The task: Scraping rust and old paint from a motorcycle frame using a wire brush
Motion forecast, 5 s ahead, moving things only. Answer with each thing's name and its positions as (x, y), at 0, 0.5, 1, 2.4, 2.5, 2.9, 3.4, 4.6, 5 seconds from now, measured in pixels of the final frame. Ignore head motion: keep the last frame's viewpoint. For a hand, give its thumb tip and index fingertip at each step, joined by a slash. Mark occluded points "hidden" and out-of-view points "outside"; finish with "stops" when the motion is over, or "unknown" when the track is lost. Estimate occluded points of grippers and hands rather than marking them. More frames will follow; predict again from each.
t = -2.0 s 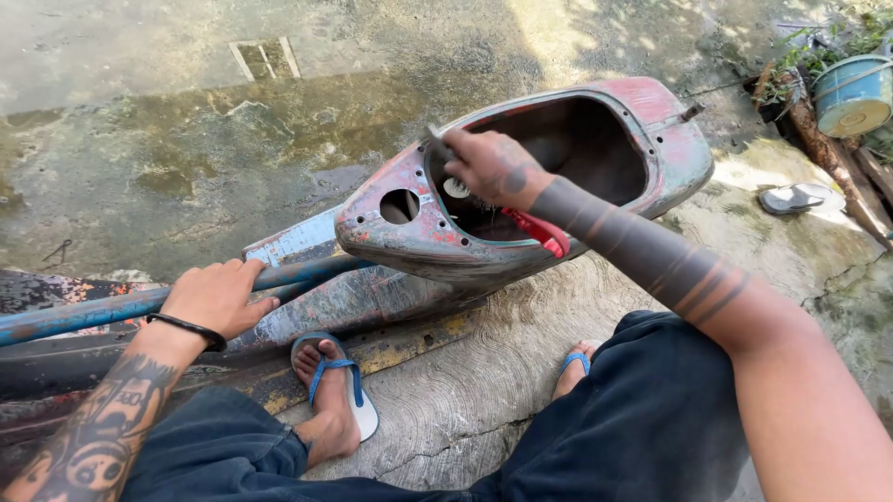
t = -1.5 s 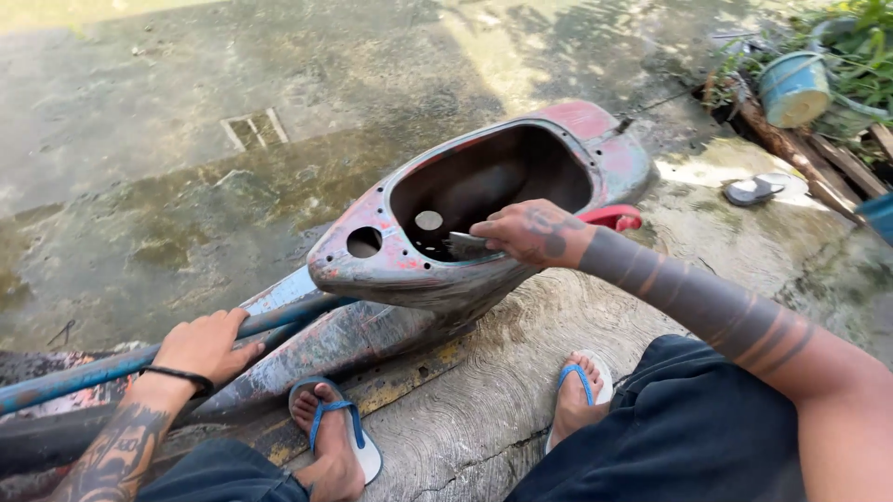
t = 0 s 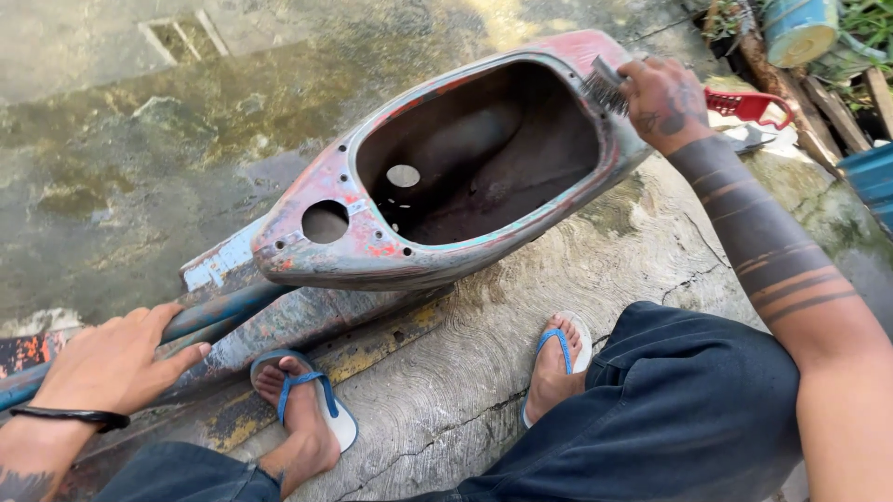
wire brush with red handle: (684, 98) (657, 56) (550, 42) (605, 185) (621, 180) (757, 148) (661, 118) (599, 58) (466, 123)
left hand: (205, 350)/(177, 308) (203, 354)/(175, 329) (209, 349)/(185, 321) (201, 336)/(177, 312) (200, 336)/(177, 310) (196, 338)/(178, 313) (199, 336)/(175, 317) (195, 350)/(170, 314) (204, 348)/(176, 309)
right hand: (627, 81)/(621, 73) (597, 48)/(581, 37) (499, 55)/(487, 54) (535, 204)/(519, 194) (561, 190)/(543, 185) (676, 132)/(689, 146) (613, 100)/(599, 89) (549, 45)/(544, 31) (422, 88)/(421, 77)

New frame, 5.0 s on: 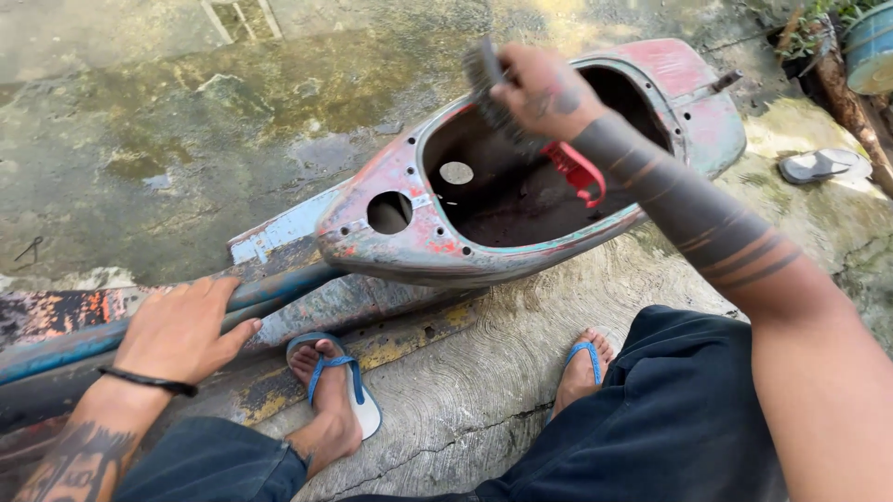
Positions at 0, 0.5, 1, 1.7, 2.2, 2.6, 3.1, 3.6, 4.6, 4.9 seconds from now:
wire brush with red handle: (537, 128) (489, 198) (705, 184) (847, 144) (669, 179) (634, 191) outside (784, 134) (779, 158) (788, 140)
left hand: (257, 325)/(234, 284) (256, 316)/(232, 283) (254, 314)/(229, 284) (247, 313)/(222, 290) (241, 307)/(214, 286) (236, 304)/(208, 289) (229, 306)/(204, 283) (214, 304)/(190, 278) (236, 308)/(207, 292) (231, 308)/(202, 286)
right hand: (497, 89)/(496, 78) (464, 202)/(463, 192) (629, 195)/(621, 204) (764, 128)/(745, 124) (618, 196)/(595, 188) (582, 235)/(553, 226) (848, 186)/(848, 178) (723, 124)/(708, 134) (715, 146)/(699, 148) (723, 126)/(702, 138)

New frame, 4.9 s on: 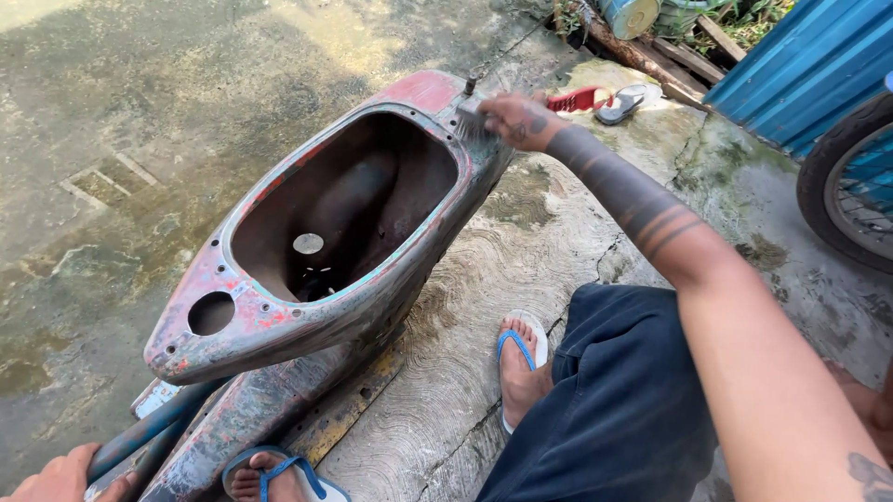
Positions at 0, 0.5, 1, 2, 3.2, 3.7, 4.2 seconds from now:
wire brush with red handle: (536, 109) (534, 102) (581, 91) (523, 101) (560, 101) (534, 99) (539, 230)
left hand: (144, 467)/(108, 460) (139, 469)/(100, 462) (143, 466)/(107, 463) (141, 470)/(105, 443) (144, 482)/(102, 456) (142, 495)/(98, 461) (135, 470)/(97, 459)
right hand: (488, 118)/(481, 132) (491, 114)/(482, 124) (534, 91)/(522, 92) (474, 112)/(465, 103) (524, 111)/(530, 114) (489, 109)/(482, 106) (494, 253)/(488, 253)

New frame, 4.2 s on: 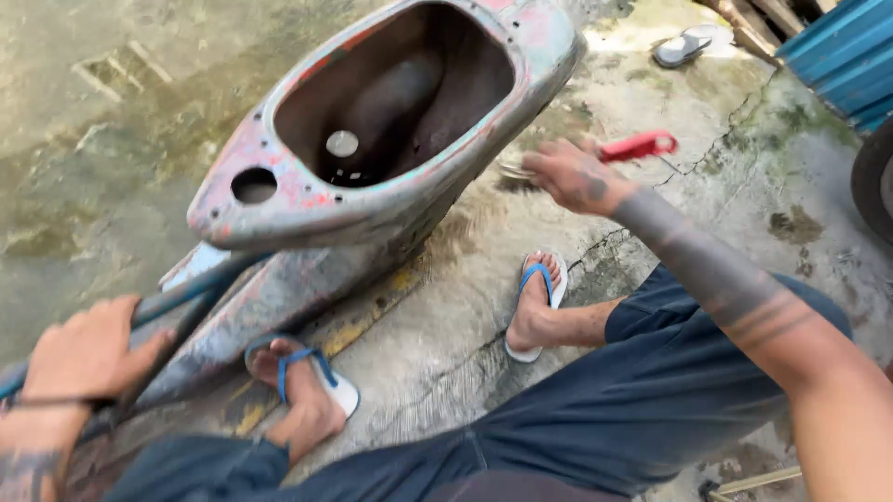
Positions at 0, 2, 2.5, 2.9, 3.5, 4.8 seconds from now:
wire brush with red handle: (589, 156) (464, 280) (496, 213) (567, 91) (541, 121) (444, 181)
left hand: (173, 332)/(136, 318) (151, 337)/(104, 348) (140, 341)/(96, 353) (144, 344)/(100, 357) (151, 346)/(107, 349) (174, 337)/(119, 362)
right hand: (536, 176)/(530, 175) (459, 292)/(457, 299) (494, 217)/(488, 221) (572, 115)/(564, 127) (539, 125)/(559, 142) (451, 193)/(468, 190)

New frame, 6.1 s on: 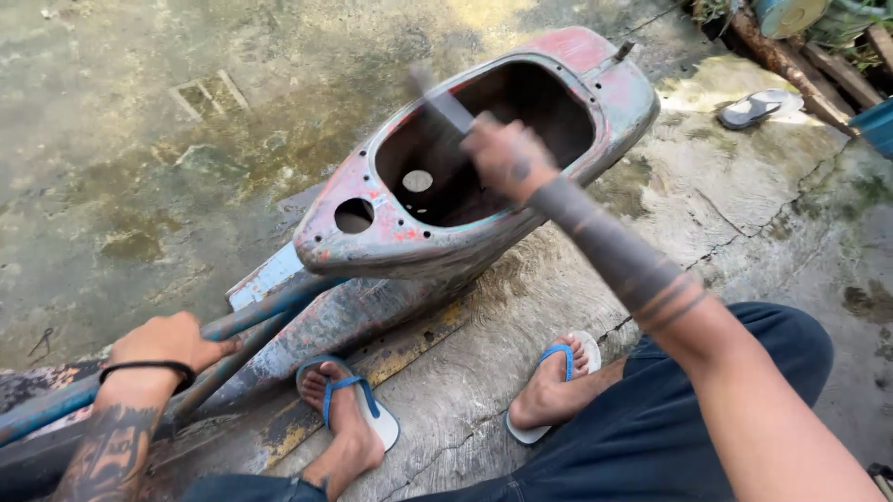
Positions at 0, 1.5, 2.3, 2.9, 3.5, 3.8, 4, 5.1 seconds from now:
wire brush with red handle: (470, 131) (550, 45) (464, 96) (518, 63) (557, 32) (521, 48) (465, 94) (501, 122)
left hand: (241, 337)/(188, 355) (241, 355)/(189, 372) (248, 352)/(195, 370) stops
right hand: (477, 129)/(495, 129) (527, 44)/(567, 37) (447, 65)/(484, 75) (493, 39)/(534, 58) (532, 18)/(578, 37) (511, 60)/(543, 77) (465, 100)/(481, 124) (511, 128)/(513, 128)

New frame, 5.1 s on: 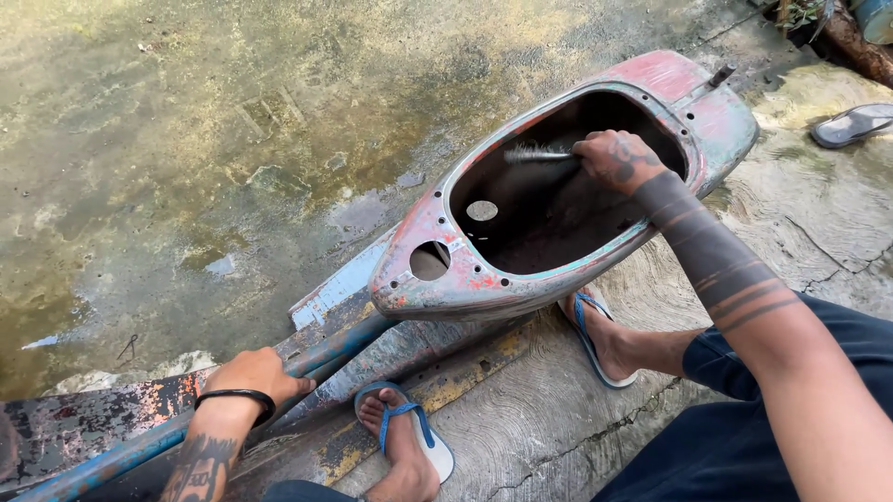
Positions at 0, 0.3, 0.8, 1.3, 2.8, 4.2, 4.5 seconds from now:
wire brush with red handle: (575, 153) (564, 121) (530, 137) (518, 144) (503, 161) (507, 146) (563, 118)
left hand: (315, 382)/(270, 395) (316, 382)/(270, 390) (317, 381)/(272, 388) (313, 379)/(268, 381) (307, 381)/(272, 378) (305, 377)/(265, 386) (306, 380)/(267, 372)
right hand: (586, 160)/(587, 160) (561, 137)/(578, 139) (526, 148)/(538, 155) (507, 159)/(518, 164) (493, 174)/(497, 172) (491, 160)/(510, 169) (542, 128)/(546, 139)

